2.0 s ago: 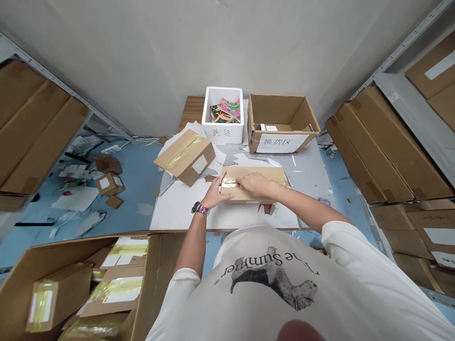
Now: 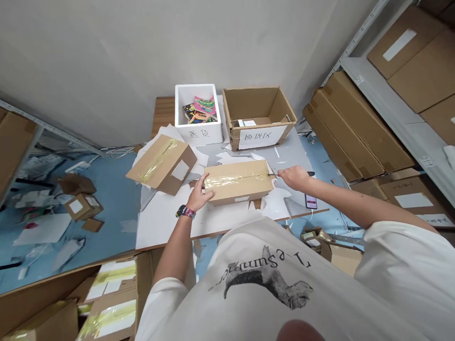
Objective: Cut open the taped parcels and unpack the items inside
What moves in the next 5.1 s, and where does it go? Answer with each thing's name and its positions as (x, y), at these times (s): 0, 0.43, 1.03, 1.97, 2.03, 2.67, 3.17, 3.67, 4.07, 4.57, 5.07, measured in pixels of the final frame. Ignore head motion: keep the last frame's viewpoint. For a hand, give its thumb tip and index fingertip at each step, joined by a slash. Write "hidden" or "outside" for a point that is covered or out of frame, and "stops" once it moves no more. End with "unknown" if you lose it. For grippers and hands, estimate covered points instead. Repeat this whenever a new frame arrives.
red and black utility knife: (287, 174) (303, 189) (279, 180) (269, 165) (265, 164) (283, 173) (292, 187) (262, 174) (193, 192) (197, 195) (198, 193)
left hand: (215, 192)/(208, 173) (225, 185)/(219, 168) (249, 175)/(247, 165) (258, 192)/(257, 177) (259, 193)/(257, 177) (258, 193)/(257, 177) (259, 191)/(255, 173) (265, 186)/(254, 168) (194, 196)/(194, 193) (191, 197)/(198, 193) (193, 197)/(200, 194)
right hand: (286, 175)/(282, 175) (301, 189)/(301, 187) (282, 185)/(275, 176) (266, 171)/(265, 163) (262, 173)/(263, 163) (276, 176)/(276, 176) (280, 191)/(283, 191) (269, 174)/(260, 167) (226, 203)/(219, 183) (230, 203)/(225, 191) (223, 196)/(224, 194)

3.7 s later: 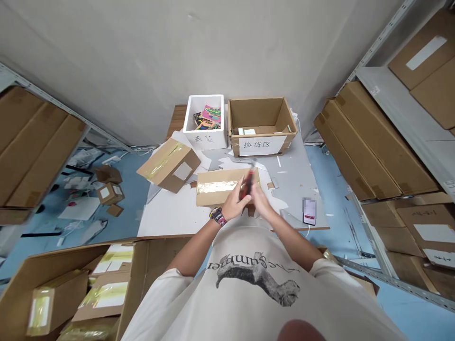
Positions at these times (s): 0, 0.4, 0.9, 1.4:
red and black utility knife: (249, 183) (184, 192) (189, 195) (191, 194)
left hand: (249, 195)/(242, 176) (182, 197)/(186, 193) (183, 197)/(191, 194) (184, 196)/(193, 194)
right hand: (254, 184)/(250, 176) (215, 207)/(211, 187) (219, 207)/(216, 195) (212, 199)/(213, 198)

